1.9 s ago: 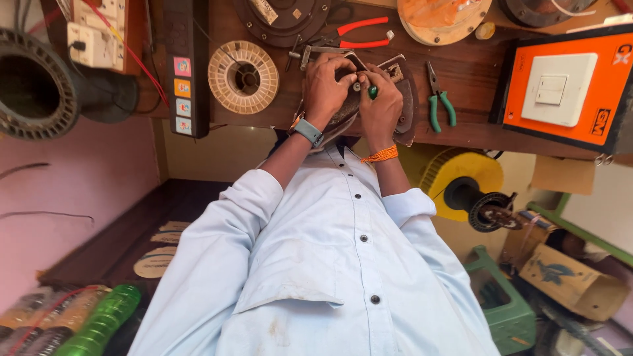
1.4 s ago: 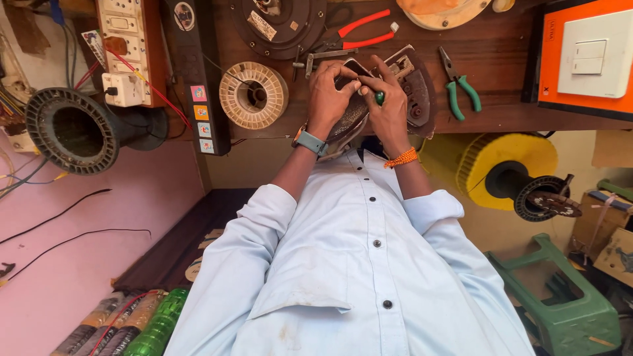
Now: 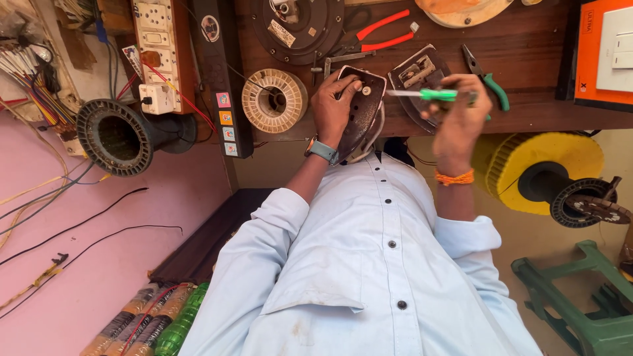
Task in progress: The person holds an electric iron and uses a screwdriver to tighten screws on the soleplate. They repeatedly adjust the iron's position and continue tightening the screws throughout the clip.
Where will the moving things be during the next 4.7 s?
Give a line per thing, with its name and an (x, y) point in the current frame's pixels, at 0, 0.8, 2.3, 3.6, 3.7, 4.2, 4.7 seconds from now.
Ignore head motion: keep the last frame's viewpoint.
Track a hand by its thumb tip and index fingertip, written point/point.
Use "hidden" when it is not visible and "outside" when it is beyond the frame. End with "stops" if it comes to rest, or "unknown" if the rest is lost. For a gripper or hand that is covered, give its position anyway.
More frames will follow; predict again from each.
red electric iron body with dark metal underside: (360, 113) (365, 117) (378, 118) stops
green-handled screwdriver: (428, 95) (400, 102) (422, 100) (429, 105) (428, 106) stops
left hand: (359, 82)/(353, 74) (370, 91)/(367, 80) (383, 92)/(375, 83) (383, 101)/(384, 91) stops
right hand: (460, 81)/(441, 86) (396, 108)/(398, 101) (422, 102)/(432, 92) (433, 101)/(446, 90) (431, 102)/(443, 91) (426, 106)/(437, 98) (426, 101)/(434, 96)

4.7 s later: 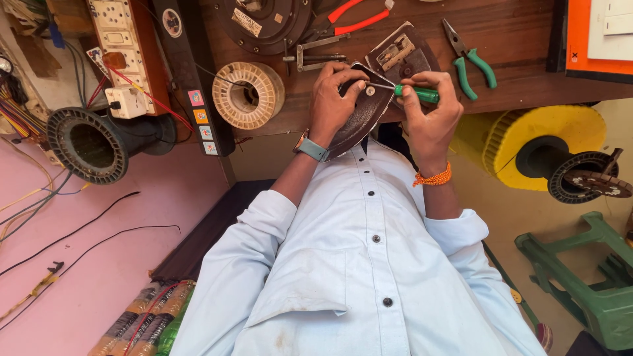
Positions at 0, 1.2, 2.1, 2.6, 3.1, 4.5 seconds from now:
green-handled screwdriver: (404, 91) (414, 81) (412, 79) (409, 78) (412, 76) (409, 87)
right hand: (405, 84)/(413, 78) (409, 82)/(433, 54) (407, 72)/(428, 53) (406, 74)/(430, 58) (407, 70)/(427, 60) (406, 86)/(427, 72)

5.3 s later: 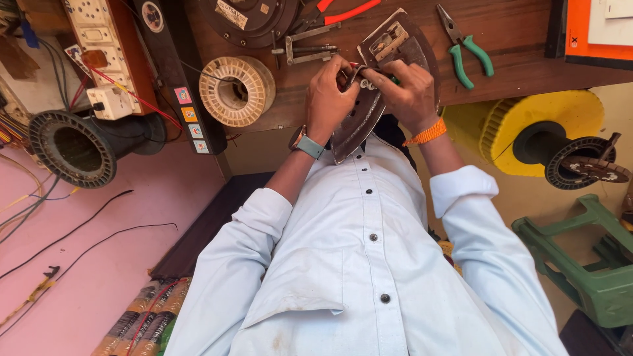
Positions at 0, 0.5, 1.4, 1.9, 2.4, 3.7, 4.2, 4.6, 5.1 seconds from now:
red electric iron body with dark metal underside: (361, 111) (360, 119) (358, 117) (355, 114) (368, 108) (400, 115) (383, 130) (367, 124) (381, 142)
green-handled screwdriver: (392, 79) hidden hidden hidden hidden hidden hidden (386, 173) (393, 152)
left hand: (357, 81)/(348, 73) (356, 83)/(345, 74) (347, 126)/(352, 67) (351, 134)/(349, 90) (360, 125)/(357, 74) (409, 135)/(361, 5) (378, 153)/(395, 66) (326, 145)/(338, 79) (339, 159)/(348, 104)
right hand: (377, 79)/(365, 69) (372, 75)/(368, 70) (367, 87)/(369, 81) (360, 106)/(361, 97) (359, 117)/(357, 106) (397, 113)/(413, 79) (376, 103)/(383, 98) (439, 185)/(468, 152) (379, 161)/(447, 133)

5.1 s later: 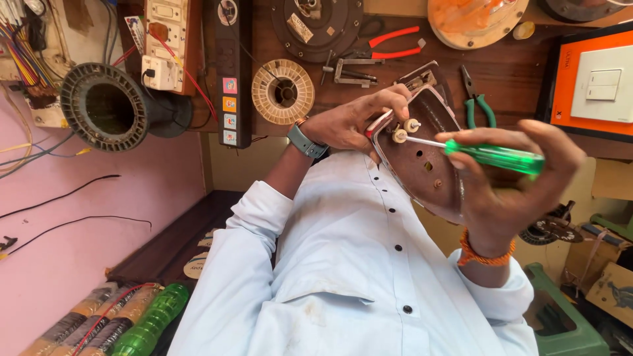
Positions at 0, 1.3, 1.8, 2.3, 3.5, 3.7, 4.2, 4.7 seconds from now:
red electric iron body with dark metal underside: (423, 156) (429, 160) (430, 159) (426, 155) (432, 140) (422, 146) (424, 143) (427, 133)
green-handled screwdriver: (465, 150) (449, 152) (460, 135) (453, 150) (469, 133) (453, 153) (454, 149) (449, 150)
left hand: (376, 168)/(405, 118) (391, 170)/(420, 122) (390, 169)/(418, 124) (395, 170)/(416, 122) (391, 143)/(418, 105) (397, 158)/(417, 117) (399, 164)/(415, 112) (403, 158)/(425, 103)
right hand: (448, 158)/(519, 137) (443, 158)/(463, 131) (436, 143)/(490, 90) (437, 151)/(468, 129) (454, 130)/(509, 95) (434, 142)/(474, 124) (437, 148)/(512, 104) (437, 156)/(467, 142)

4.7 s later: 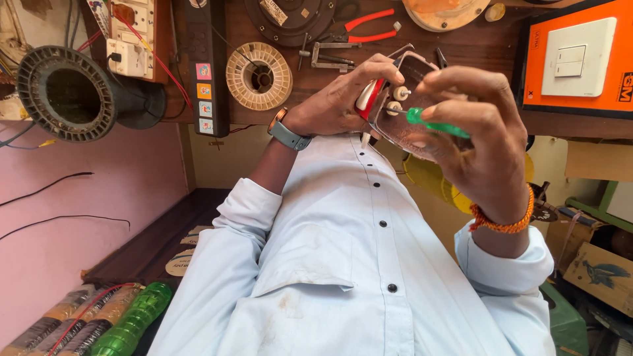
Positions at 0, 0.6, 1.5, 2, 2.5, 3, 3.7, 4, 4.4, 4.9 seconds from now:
red electric iron body with dark metal underside: (404, 111) (413, 118) (367, 86) (334, 99) (335, 110) (355, 125) (378, 129) (379, 129) (383, 124) (383, 130)
green-handled screwdriver: (423, 118) (449, 124) (395, 108) (406, 115) (417, 123) (428, 131) (411, 138) (416, 134) (422, 87) (416, 106)
left hand: (382, 137)/(400, 78) (381, 137)/(403, 87) (355, 54)/(343, 25) (308, 76)/(304, 73) (315, 81)/(314, 85) (341, 97)/(339, 98) (366, 103)/(371, 82) (370, 102)/(374, 93) (368, 102)/(369, 91) (369, 108)/(366, 98)
right hand: (412, 126)/(440, 107) (438, 128)/(465, 94) (366, 106)/(374, 88) (336, 114)/(342, 99) (339, 122)/(344, 110) (430, 111)/(431, 85) (404, 92)/(395, 93) (405, 99)/(399, 94) (429, 89)/(428, 76) (416, 111)/(416, 92)

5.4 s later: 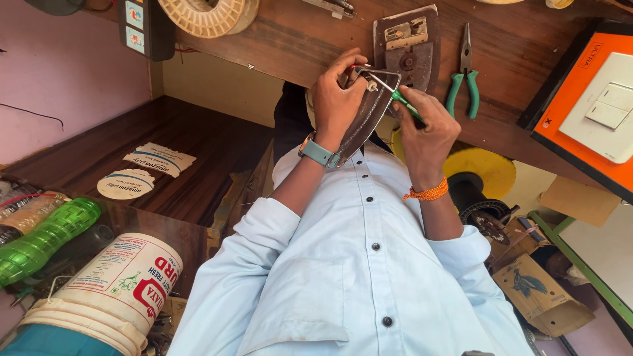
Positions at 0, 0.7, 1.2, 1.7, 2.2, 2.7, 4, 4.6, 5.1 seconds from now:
green-handled screwdriver: (399, 98) (394, 96) (392, 88) (398, 91) (393, 101) (391, 100) (385, 92) stops
left hand: (360, 78)/(362, 62) (357, 82)/(360, 68) (353, 83)/(356, 67) (357, 83)/(361, 66) (356, 83)/(360, 68) (355, 85)/(361, 67) (361, 89)/(368, 72) (366, 91)/(372, 72) (363, 89)/(367, 70)
right hand: (396, 103)/(403, 87) (396, 101)/(401, 89) (389, 94)/(399, 89) (400, 102)/(403, 79) (397, 109)/(393, 89) (395, 108)/(391, 88) (399, 113)/(393, 89) (407, 107)/(395, 76) (394, 90)/(392, 101)

